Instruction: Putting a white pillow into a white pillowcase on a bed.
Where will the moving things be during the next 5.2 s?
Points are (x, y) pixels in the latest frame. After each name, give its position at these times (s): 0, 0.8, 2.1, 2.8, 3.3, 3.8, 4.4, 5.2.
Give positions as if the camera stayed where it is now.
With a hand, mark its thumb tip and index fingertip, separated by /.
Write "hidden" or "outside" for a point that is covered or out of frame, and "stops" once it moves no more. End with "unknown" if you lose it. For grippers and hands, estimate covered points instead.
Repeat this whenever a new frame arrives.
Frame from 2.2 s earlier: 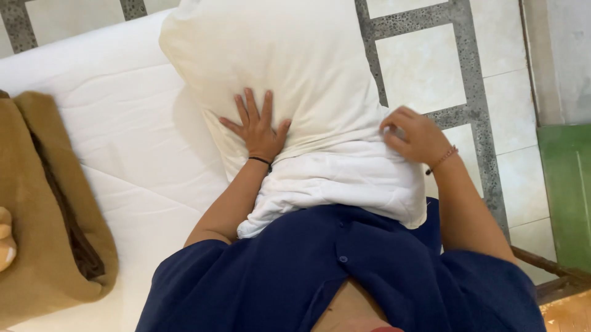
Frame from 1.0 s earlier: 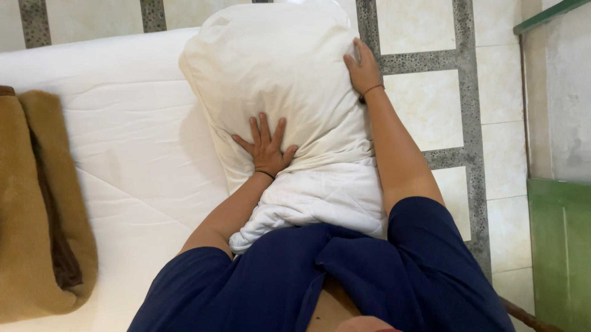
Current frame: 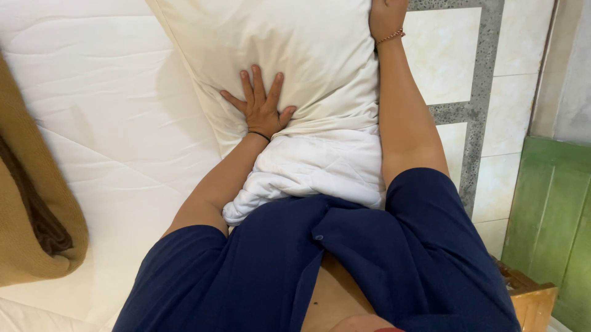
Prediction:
white quilted pillow: (314, 166) (319, 165) (311, 161) (311, 163) (300, 168) (305, 176) stops
off-white pillowcase: (282, 51) (288, 50) (275, 52) (270, 58) (279, 55) (287, 71) (285, 62) (282, 50)
left hand: (296, 104)/(280, 73) (296, 103)/(280, 72) (295, 100)/(280, 68) (296, 100)/(281, 69) (289, 98)/(279, 70) (178, 10)/(177, 6) (177, 61)/(178, 60) (171, 45)/(172, 43)
right hand: outside (378, 8)/(383, 1) unknown

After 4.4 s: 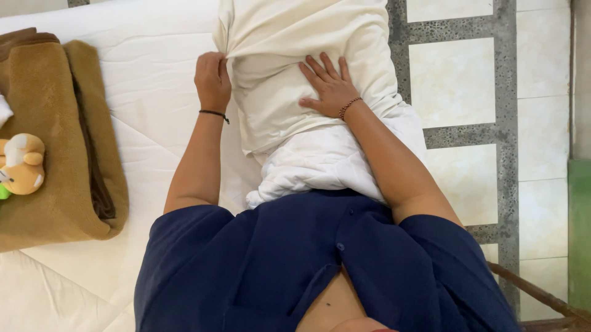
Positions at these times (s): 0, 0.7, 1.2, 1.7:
off-white pillowcase: (305, 57) (303, 52) (302, 56) (296, 100)
left hand: (220, 57)/(221, 55) (217, 54)/(218, 52) (234, 100)/(238, 95) (267, 88)/(263, 77)
right hand: (299, 104)/(301, 64) (301, 105)/(303, 66) (303, 105)/(305, 69) (313, 91)/(303, 81)

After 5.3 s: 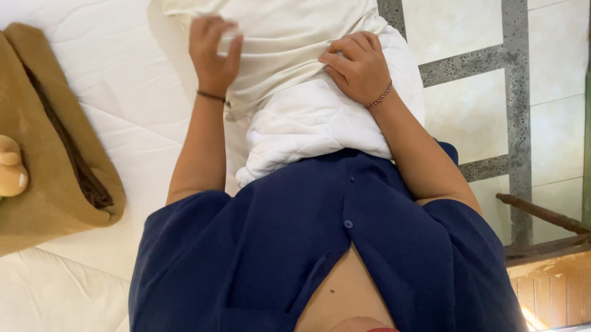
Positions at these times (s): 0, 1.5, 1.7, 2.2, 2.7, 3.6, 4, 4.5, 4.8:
white quilted pillow: (309, 118) (337, 98) (345, 66) (336, 107) (351, 88) (321, 127) (344, 100) (324, 125) (330, 139)
off-white pillowcase: (282, 41) outside outside outside (287, 3) (277, 5) (268, 0) outside (300, 10)
left hand: (238, 37)/(231, 26) (269, 124)/(252, 97) (287, 112)/(270, 78) (245, 42)/(229, 18) (272, 47)/(269, 17) (260, 55)/(267, 31) (269, 83)/(274, 63) (220, 77)/(227, 67) (237, 119)/(246, 113)
right hand: (326, 66)/(324, 56) (399, 47)/(390, 40) (406, 18)/outside (322, 96)/(304, 44) (374, 5)/outside (310, 74)/(315, 77) outside (389, 71)/(378, 51) (407, 91)/(391, 78)

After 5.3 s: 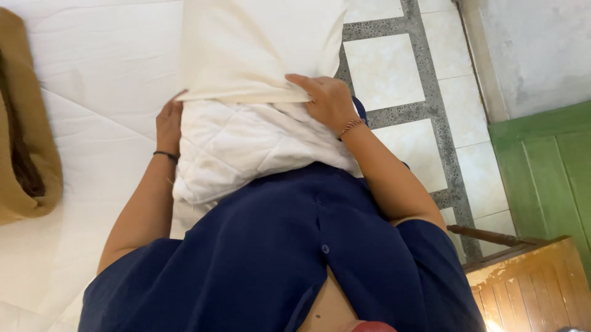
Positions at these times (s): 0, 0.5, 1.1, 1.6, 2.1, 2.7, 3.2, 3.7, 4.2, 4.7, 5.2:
white quilted pillow: (254, 138) (251, 142) (279, 123) (273, 123) (277, 122) (273, 124) (273, 123) (277, 125) (277, 124) (271, 120) (262, 124)
off-white pillowcase: (259, 46) (270, 59) (254, 16) (245, 20) (248, 18) (245, 23) (253, 17) (255, 33) (255, 24) (246, 14) (245, 23)
left hand: (189, 111)/(196, 101) (266, 41)/(258, 12) (265, 57)/(261, 30) (265, 68)/(263, 42) (264, 66)/(262, 40) (264, 69)/(262, 44) (264, 68)/(261, 45) (263, 69)/(262, 44) (262, 66)/(261, 41) (261, 65)/(260, 38) (261, 67)/(257, 46)
right hand: (309, 92)/(291, 76) (300, 108)/(286, 94) outside outside outside outside (281, 9)/(284, 10) (322, 22)/(324, 19) (323, 48)/(325, 49) outside (229, 13)/outside

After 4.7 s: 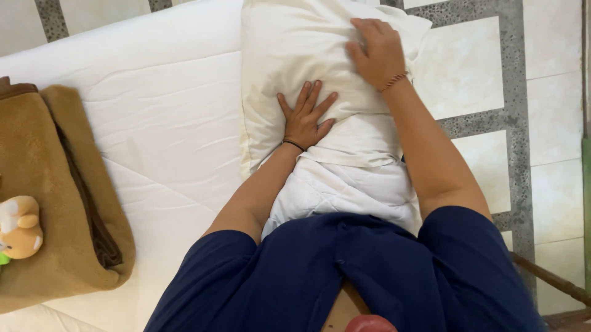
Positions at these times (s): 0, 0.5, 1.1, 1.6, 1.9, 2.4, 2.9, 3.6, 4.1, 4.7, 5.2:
white quilted pillow: (342, 189) (330, 189) (316, 187) (314, 185) (313, 187) (322, 186) (321, 184) (315, 194) (315, 194) (331, 198) (335, 188)
off-white pillowcase: (323, 72) (317, 71) (319, 81) (327, 82) (327, 83) (328, 79) (336, 77) (308, 122) (313, 120) (330, 107) (331, 93)
left hand: (333, 121)/(335, 95) (332, 122)/(329, 98) (261, 31)/(260, 16) (252, 30)/(253, 31) (250, 53)/(252, 47) (247, 42)/(247, 39) (262, 113)/(260, 110) (273, 101)/(259, 92) unknown
right hand: (353, 44)/(355, 25) (309, 90)/(310, 69) (315, 118)/(318, 76) (316, 118)/(319, 78) (317, 120)/(320, 80) (319, 119)/(322, 79) (324, 121)/(325, 85) (323, 128)/(328, 129) (328, 126)/(329, 124) (377, 98)/(377, 87) (392, 114)/(393, 115)

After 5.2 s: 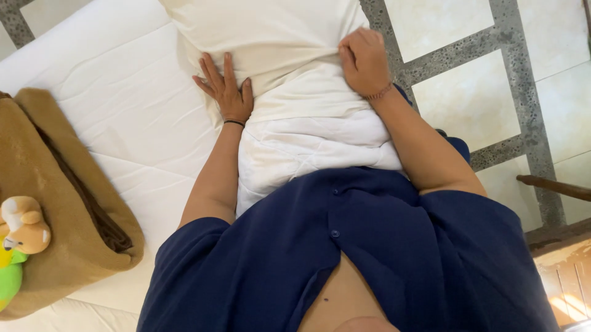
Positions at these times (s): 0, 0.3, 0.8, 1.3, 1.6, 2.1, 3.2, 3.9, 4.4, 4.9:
white quilted pillow: (314, 143) (319, 144) (319, 145) (318, 136) (313, 139) (326, 159) (340, 153) (329, 167) (334, 163) (336, 185)
off-white pillowcase: (282, 44) (289, 48) (293, 52) (288, 36) (283, 36) (300, 54) (304, 81) (306, 84) (314, 110) (312, 108)
left hand: (248, 79)/(228, 55) (249, 80)/(231, 55) (247, 78)/(229, 54) (246, 74)/(228, 49) (246, 77)/(223, 53) (259, 97)/(255, 97) (283, 119)/(276, 109) (280, 150)/(269, 140) (272, 146)/(270, 145) (272, 180)/(272, 175)
right hand: (342, 49)/(343, 50) (364, 51)/(360, 38) (376, 57)/(378, 58) (357, 53)/(359, 51) (350, 91)/(347, 74) (382, 109)/(383, 107) (359, 67)/(364, 66) (376, 106)/(383, 96) (386, 106)/(388, 109) (391, 148)/(400, 146)

